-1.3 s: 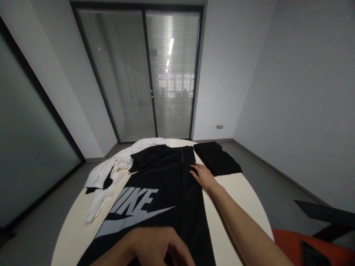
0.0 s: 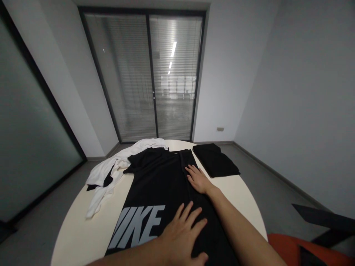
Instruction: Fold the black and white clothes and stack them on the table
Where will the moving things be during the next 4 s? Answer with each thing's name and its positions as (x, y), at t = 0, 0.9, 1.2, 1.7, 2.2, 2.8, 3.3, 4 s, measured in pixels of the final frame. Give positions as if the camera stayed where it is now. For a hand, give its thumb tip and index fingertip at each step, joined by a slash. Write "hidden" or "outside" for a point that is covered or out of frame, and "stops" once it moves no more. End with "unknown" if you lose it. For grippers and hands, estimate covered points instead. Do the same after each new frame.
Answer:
left hand: (209, 265)/(208, 220) (139, 169)/(137, 164) (138, 168)/(138, 163) (134, 167)/(134, 161) (135, 166)/(135, 155) (147, 172)/(150, 164) (141, 176)/(147, 170) (143, 172)/(142, 172)
right hand: (188, 176)/(185, 168) (189, 166)/(192, 164) (188, 167)/(190, 165) (186, 167)/(188, 165) stops

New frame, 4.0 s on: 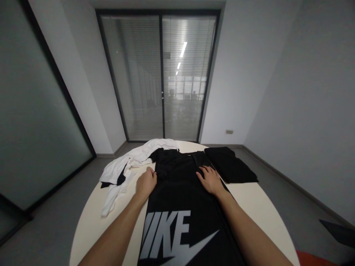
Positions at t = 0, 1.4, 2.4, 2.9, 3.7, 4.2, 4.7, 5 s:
black Nike T-shirt: (183, 203) (183, 203) (189, 201) (193, 202) (197, 201) (198, 202) (193, 197) (191, 194)
left hand: (155, 173)/(154, 173) (158, 173)/(160, 169) (174, 181)/(173, 179) (176, 189)/(183, 186) (184, 208)/(197, 198) (189, 219)/(199, 197) (183, 206)/(191, 188) (186, 205)/(188, 186)
right hand: (198, 173)/(199, 168) (201, 174)/(197, 168) (168, 170)/(171, 163) (177, 161)/(177, 161) (185, 163)/(187, 158) (191, 163)/(191, 159) (185, 169)/(186, 163) (185, 166)/(187, 161)

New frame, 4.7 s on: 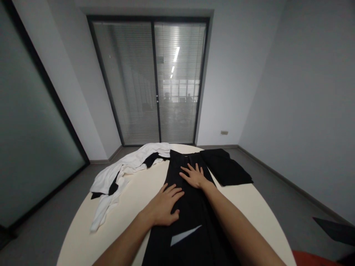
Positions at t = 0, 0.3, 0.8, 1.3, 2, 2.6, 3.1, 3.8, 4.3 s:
black Nike T-shirt: (189, 203) (187, 200) (188, 202) (189, 205) (192, 207) (194, 206) (195, 207) (195, 209) (195, 210)
left hand: (178, 214)/(187, 194) (181, 212)/(184, 192) (174, 208)/(171, 209) (172, 221)/(181, 221) (190, 229)/(192, 228) (195, 239)/(199, 236) (195, 251)/(204, 221) (202, 244)/(212, 240) (201, 241)/(203, 239)
right hand: (180, 174)/(181, 167) (181, 170)/(183, 164) (193, 173)/(193, 169) (193, 186)/(188, 180) (192, 189)/(188, 182) (192, 185)/(185, 181) (196, 185)/(193, 177) (200, 177)/(194, 176) (197, 179)/(191, 176)

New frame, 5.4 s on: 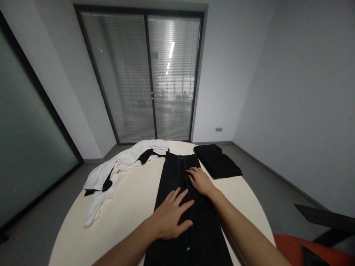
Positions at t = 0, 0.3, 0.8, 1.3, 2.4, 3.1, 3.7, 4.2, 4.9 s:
black Nike T-shirt: (186, 204) (186, 203) (184, 199) (184, 197) (181, 194) (181, 196) (180, 197) (180, 198) (182, 194)
right hand: (190, 175)/(186, 171) (188, 170)/(187, 170) (178, 158)/(180, 162) (177, 157)/(178, 154) (176, 161)/(179, 156) (185, 174)/(185, 168) (187, 195)/(179, 194) (183, 196)/(180, 196) (184, 188)/(181, 183)

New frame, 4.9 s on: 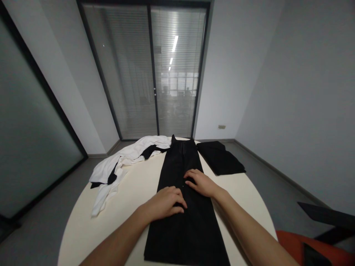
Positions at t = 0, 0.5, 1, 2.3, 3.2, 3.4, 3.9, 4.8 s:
black Nike T-shirt: (185, 188) (186, 180) (187, 180) (186, 174) (187, 179) (187, 179) (189, 190) (189, 199)
left hand: (184, 213)/(188, 209) (187, 247)/(190, 219) (189, 243)/(196, 229) (181, 180)/(180, 182) (175, 185)/(178, 184) (175, 187)/(177, 186) (176, 187)/(177, 188) (174, 180)/(172, 180)
right hand: (187, 183)/(184, 179) (188, 178)/(188, 170) (189, 182)/(188, 174) (186, 194)/(185, 192) (190, 180)/(189, 180) (188, 180)/(188, 182) (192, 180)/(191, 180) (192, 174)/(190, 173)

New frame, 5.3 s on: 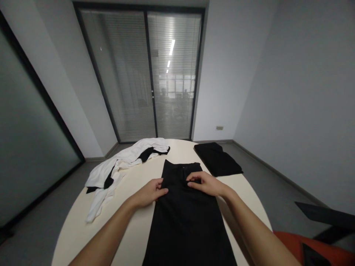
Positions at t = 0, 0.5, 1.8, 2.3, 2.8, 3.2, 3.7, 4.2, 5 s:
black Nike T-shirt: (186, 211) (187, 215) (186, 211) (187, 207) (186, 206) (186, 206) (188, 201) (182, 182) (184, 180)
left hand: (171, 192)/(172, 190) (172, 192)/(171, 190) (165, 176)/(165, 175) (162, 178)/(164, 171) (163, 180)/(164, 170) (171, 188)/(170, 177) (192, 228)/(200, 205) (161, 183)/(158, 181) (165, 193)/(164, 191)
right hand: (188, 184)/(186, 184) (187, 186)/(186, 185) (196, 170)/(195, 169) (198, 166)/(196, 159) (199, 168)/(197, 160) (189, 176)/(189, 168) (190, 173)/(189, 166) (189, 177)/(187, 171) (192, 176)/(189, 169)

